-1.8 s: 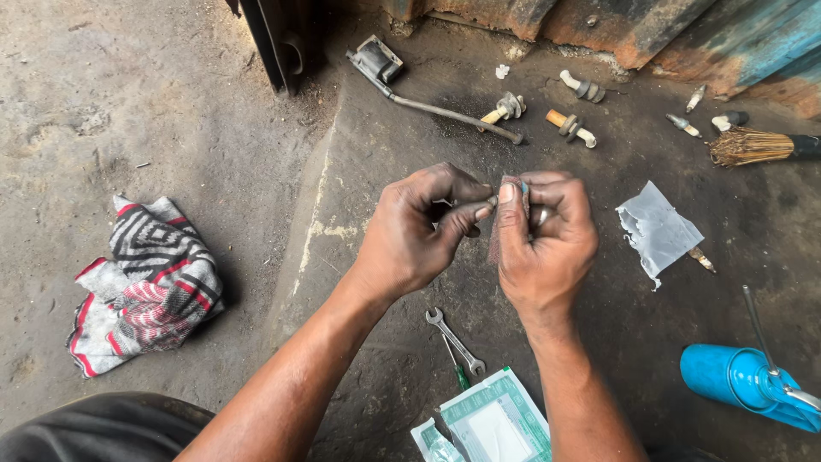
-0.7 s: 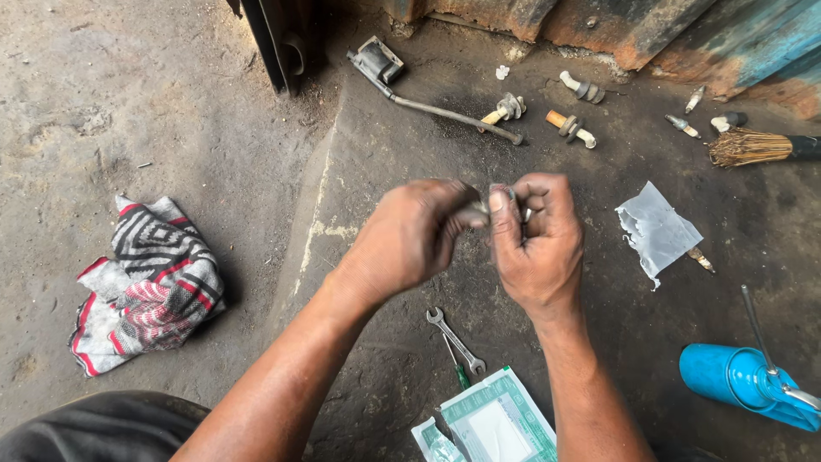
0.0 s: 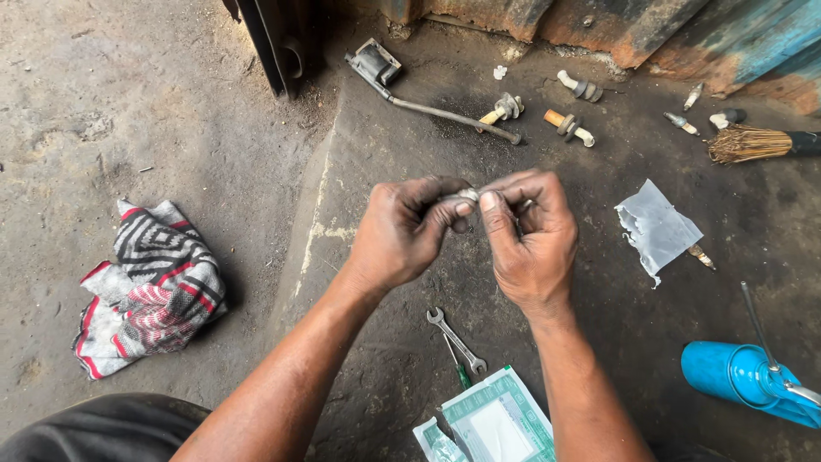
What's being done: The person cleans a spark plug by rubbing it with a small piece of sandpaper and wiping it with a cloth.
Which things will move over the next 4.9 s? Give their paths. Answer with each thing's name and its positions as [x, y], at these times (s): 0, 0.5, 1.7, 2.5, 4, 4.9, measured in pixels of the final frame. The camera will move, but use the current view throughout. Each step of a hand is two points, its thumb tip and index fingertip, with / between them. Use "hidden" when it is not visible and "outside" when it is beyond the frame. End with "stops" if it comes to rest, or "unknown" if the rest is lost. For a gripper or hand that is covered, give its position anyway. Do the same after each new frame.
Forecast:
white ceramic spark plug: [470, 195] [470, 191] [460, 178] [462, 185] [459, 198] [441, 177]
small folded sandpaper piece: [503, 189] [541, 212] [483, 218] [466, 214] [529, 214] [496, 225]
left hand: [464, 204]/[468, 191] [456, 194]/[454, 214] [438, 165]/[433, 215] [445, 170]/[443, 216] [435, 180]/[439, 229] [409, 159]/[414, 206]
right hand: [487, 198]/[502, 199] [553, 178]/[556, 179] [493, 194]/[533, 157] [464, 205]/[476, 195] [542, 173]/[553, 172] [508, 193]/[516, 189]

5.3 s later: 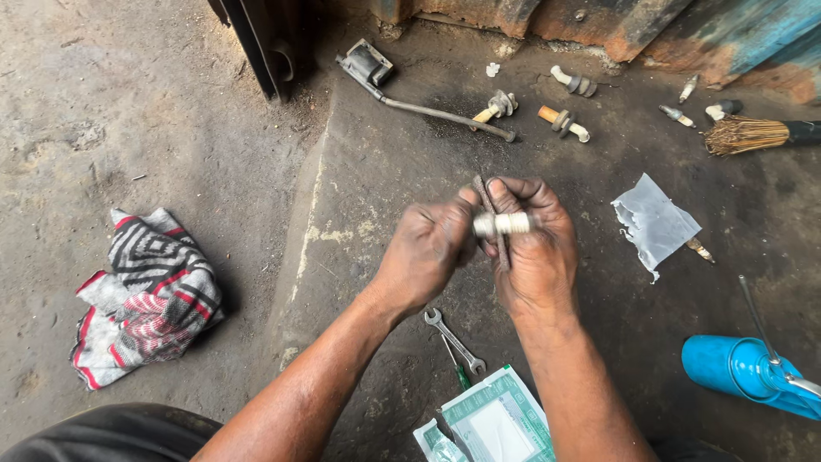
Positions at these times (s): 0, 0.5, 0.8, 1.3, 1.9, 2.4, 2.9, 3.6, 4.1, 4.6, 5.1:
white ceramic spark plug: [495, 225] [496, 208] [478, 198] [474, 198] [476, 202] [469, 195] [472, 186] [479, 179] [461, 195] [475, 184] [451, 199]
small folded sandpaper piece: [493, 221] [589, 206] [489, 234] [560, 205] [536, 210] [478, 194] [463, 172] [460, 180] [471, 177] [452, 202] [464, 192]
left hand: [466, 197]/[481, 252] [472, 187]/[467, 246] [469, 177]/[454, 212] [462, 200]/[447, 197] [459, 197]/[469, 180] [467, 209]/[469, 183] [458, 194]/[446, 150] [462, 197]/[466, 171] [460, 191]/[462, 158] [455, 213]/[462, 179] [448, 210]/[438, 161]
right hand: [500, 188]/[502, 189] [602, 161]/[606, 162] [497, 193]/[505, 190] [571, 168]/[577, 161] [542, 176]/[552, 160] [489, 212]/[491, 174] [471, 202]/[477, 174] [483, 197]/[491, 171] [468, 211]/[471, 190] [481, 197]/[485, 176] [463, 208]/[462, 185]

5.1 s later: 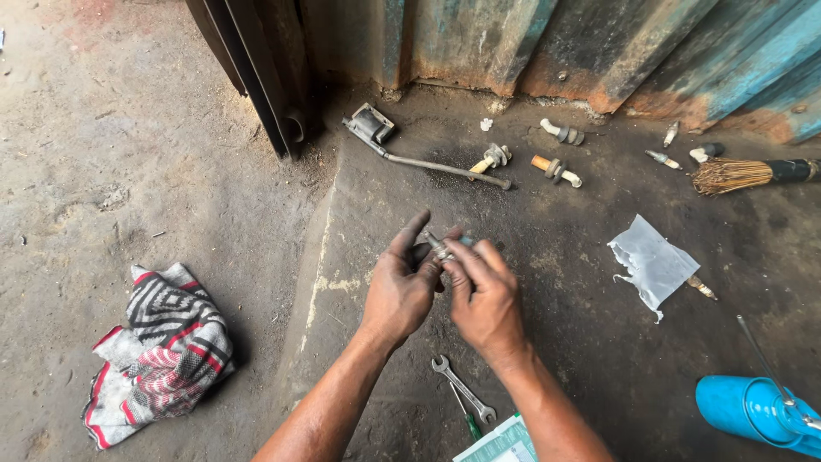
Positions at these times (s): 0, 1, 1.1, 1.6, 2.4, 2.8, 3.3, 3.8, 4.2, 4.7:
white ceramic spark plug: [440, 249] [457, 235] [443, 241] [414, 228] [405, 225] [411, 276] [414, 284] stops
small folded sandpaper piece: [453, 241] [447, 252] [444, 257] [495, 248] [487, 294] [470, 286] [436, 288] [427, 282] [430, 286] [425, 271]
green and white packet: [505, 448] [505, 448] [505, 448] [505, 448] [433, 326] [404, 306] stops
left hand: [438, 259]/[427, 213] [426, 258]/[436, 242] [439, 250]/[442, 243] [414, 224]/[421, 225] [414, 222]/[410, 207] [401, 280]/[405, 269] [411, 294]/[408, 282] [411, 301]/[410, 289] stops
right hand: [452, 257]/[449, 236] [469, 245]/[465, 229] [455, 252]/[454, 239] [519, 228]/[516, 222] [467, 312]/[477, 296] [483, 283]/[490, 250] [429, 289]/[438, 273] [419, 277]/[425, 270] [421, 277]/[426, 270] [418, 263]/[423, 259]

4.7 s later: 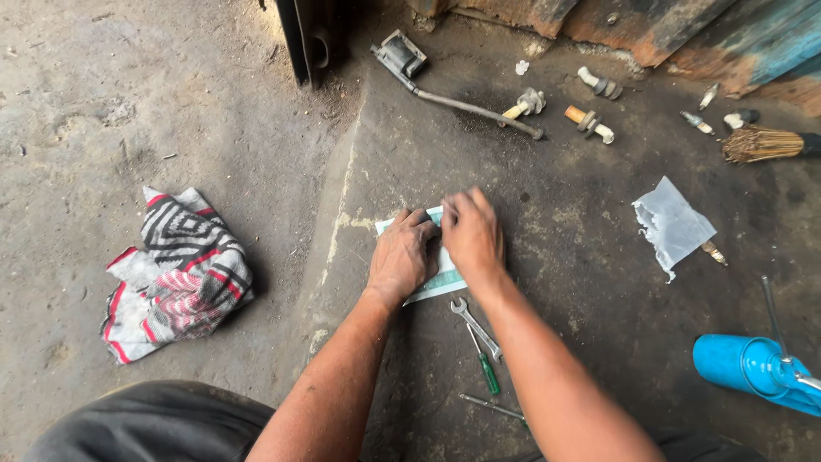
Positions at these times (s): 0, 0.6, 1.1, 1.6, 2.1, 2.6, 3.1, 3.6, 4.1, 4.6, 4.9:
small folded sandpaper piece: [452, 213] [459, 225] [469, 235] [458, 221] [466, 218] [461, 217] [453, 207] [463, 233] [464, 247] [463, 233] [464, 223]
left hand: [432, 247]/[437, 234] [433, 238]/[436, 226] [438, 239]/[438, 226] [436, 232]/[436, 225] [437, 229]/[432, 223] [438, 232]/[436, 222] [432, 229]/[435, 223] [441, 229]/[435, 224] [438, 237]/[434, 225] [441, 227]/[435, 221] [433, 233]/[435, 227]
right hand: [445, 204]/[450, 200] [447, 216]/[453, 212] [461, 230]/[468, 222] [447, 213]/[455, 213] [455, 218]/[464, 215] [449, 210]/[459, 213] [448, 205]/[455, 206] [456, 226]/[462, 228] [452, 234]/[457, 234] [452, 225]/[459, 226] [450, 213]/[459, 217]

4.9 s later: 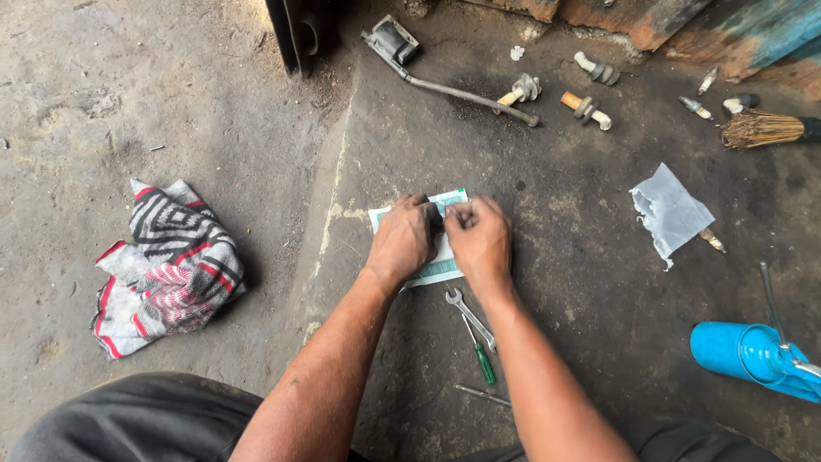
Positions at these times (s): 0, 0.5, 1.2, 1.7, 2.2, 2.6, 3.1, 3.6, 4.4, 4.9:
small folded sandpaper piece: [462, 218] [453, 203] [460, 227] [458, 216] [458, 245] [460, 231] [453, 204] [454, 219] [460, 229] [454, 216]
right hand: [448, 209]/[457, 213] [448, 197]/[456, 200] [448, 220]/[454, 223] [448, 209]/[456, 211] [450, 235]/[454, 234] [448, 223]/[455, 226] [450, 201]/[457, 205] [449, 211]/[457, 214] [450, 222]/[456, 222] [448, 207]/[453, 208]

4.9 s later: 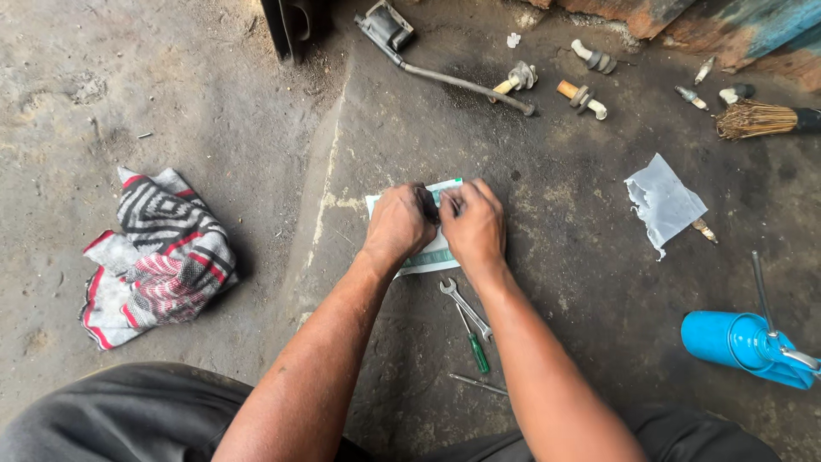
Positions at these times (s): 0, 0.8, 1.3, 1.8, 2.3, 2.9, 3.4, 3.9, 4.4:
white ceramic spark plug: [439, 212] [440, 212] [444, 210] [447, 209] [482, 196] [495, 172] [455, 196] [477, 183] [452, 193]
small folded sandpaper piece: [453, 205] [463, 219] [458, 194] [471, 245] [477, 250] stops
patterned white, black and red cloth: [160, 257] [160, 257] [160, 257] [160, 257] [160, 257] [165, 249] [463, 218] [474, 190] [430, 234]
left hand: [427, 212]/[424, 210] [439, 216]/[430, 212] [431, 214]/[433, 207] [435, 213]/[432, 200] [469, 207]/[467, 200] [215, 191]/[188, 174] [458, 176]/[448, 155] [459, 177]/[465, 149] [425, 145]/[413, 154]
right hand: [446, 197]/[452, 198] [451, 211]/[458, 214] [450, 187]/[459, 189] [461, 242]/[466, 240] [495, 208]/[492, 185] [516, 162]/[507, 156] [452, 185]/[444, 175] [489, 167]/[486, 178] [470, 192]/[470, 185]

